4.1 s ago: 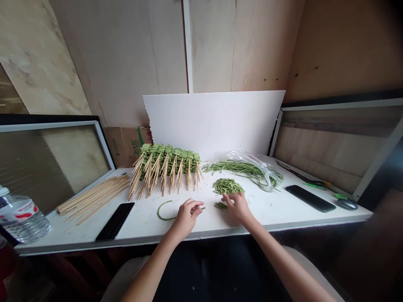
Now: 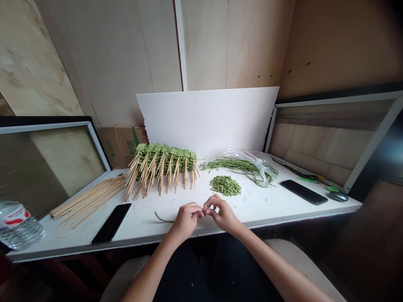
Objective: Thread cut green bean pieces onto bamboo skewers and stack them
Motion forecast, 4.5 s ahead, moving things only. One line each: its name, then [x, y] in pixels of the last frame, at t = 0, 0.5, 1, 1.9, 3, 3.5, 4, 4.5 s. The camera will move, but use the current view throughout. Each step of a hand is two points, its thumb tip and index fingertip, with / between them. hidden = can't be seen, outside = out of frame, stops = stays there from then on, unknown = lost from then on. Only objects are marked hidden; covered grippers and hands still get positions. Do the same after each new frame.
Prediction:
long green bean: [167, 221] [181, 203] [170, 211] [180, 205] [186, 200] [176, 205] [176, 205] [200, 207]
left hand: [199, 212]/[205, 218] [199, 205]/[203, 211] [197, 203]/[203, 204] [200, 208]/[203, 208] [203, 208]/[205, 215] [197, 202]/[202, 203] [198, 206]/[203, 204] [202, 209]/[203, 206]
right hand: [207, 209]/[205, 212] [208, 199]/[208, 202] [216, 197]/[218, 200] [204, 207]/[203, 207] [204, 207]/[204, 211] [216, 196]/[213, 196] [215, 201]/[215, 201] [206, 203]/[205, 202]

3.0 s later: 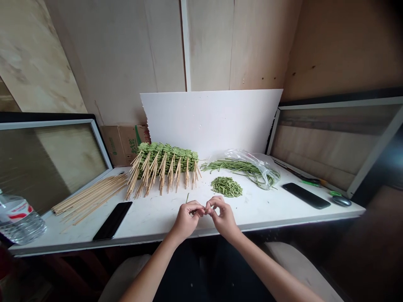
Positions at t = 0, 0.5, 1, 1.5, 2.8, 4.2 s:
long green bean: [188, 200] [178, 205] [178, 205] [202, 207] [183, 203] [196, 211]
left hand: [205, 209]/[207, 216] [199, 202]/[204, 204] [199, 207]/[204, 205] [203, 209]/[205, 206] [199, 211]/[205, 218] [200, 202]/[203, 212]
right hand: [206, 207]/[206, 211] [217, 197]/[215, 197] [216, 202]/[216, 202] [208, 204]/[207, 203] [207, 207]/[205, 212] [218, 199]/[218, 200]

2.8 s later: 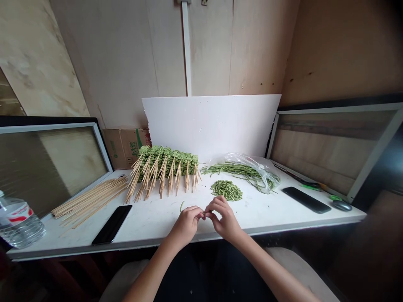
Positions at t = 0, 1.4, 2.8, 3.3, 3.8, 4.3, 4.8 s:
long green bean: [183, 206] [196, 214] [184, 204] [196, 209] [195, 210] [194, 210] [201, 211]
left hand: [199, 215]/[205, 222] [200, 206]/[202, 216] [199, 215]/[206, 222] [205, 214]/[207, 222] [205, 209]/[206, 218] [200, 207]/[204, 211] [201, 212]/[204, 202]
right hand: [207, 211]/[205, 216] [218, 202]/[218, 204] [205, 214]/[205, 216] [207, 212]/[207, 216] [208, 204]/[208, 208] [218, 202]/[218, 204] [208, 206]/[205, 206]

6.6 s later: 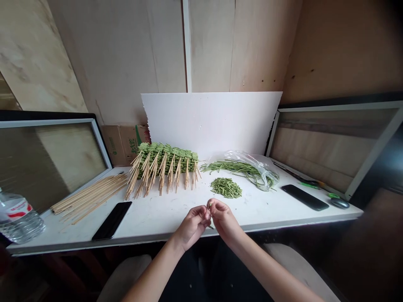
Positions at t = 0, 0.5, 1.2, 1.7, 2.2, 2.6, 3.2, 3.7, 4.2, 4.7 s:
long green bean: [209, 225] [197, 220] [205, 208] [205, 210] [206, 215] [204, 215] [202, 217] [203, 203] [203, 207] [207, 210]
left hand: [208, 209]/[204, 218] [199, 202]/[204, 198] [207, 208]/[207, 209] [204, 211]/[209, 215] [211, 208]/[210, 217] [204, 202]/[204, 208] [207, 205]/[203, 202] [203, 202]/[205, 200] [206, 206]/[206, 216] [210, 211]/[210, 219]
right hand: [209, 205]/[210, 207] [217, 199]/[218, 201] [208, 205]/[207, 206] [208, 207]/[205, 211] [210, 203]/[210, 207] [217, 199]/[218, 200] [203, 215]/[202, 210] [205, 206]/[205, 202] [208, 206]/[201, 203] [206, 205]/[208, 211]

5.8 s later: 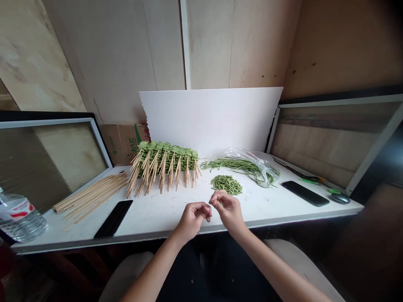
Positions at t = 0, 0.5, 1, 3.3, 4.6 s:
long green bean: [207, 211] [194, 205] [196, 199] hidden hidden
cut green bean piece: hidden hidden hidden [232, 185] [216, 189]
left hand: [210, 205]/[211, 217] [193, 195]/[197, 202] [194, 194]/[196, 198] unknown
right hand: [212, 198]/[212, 202] [229, 182]/[230, 183] [229, 175]/[230, 177] [231, 188]/[233, 186] [218, 189]/[215, 189]

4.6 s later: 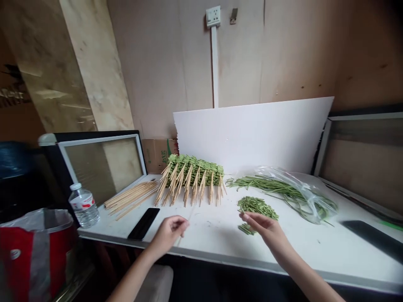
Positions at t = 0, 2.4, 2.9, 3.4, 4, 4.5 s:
bamboo skewer: hidden hidden hidden [164, 185] [216, 200] [220, 216]
cut green bean piece: [242, 215] hidden hidden [252, 200] [257, 198] [250, 204]
left hand: [188, 223]/[187, 227] [127, 194]/[128, 197] unknown

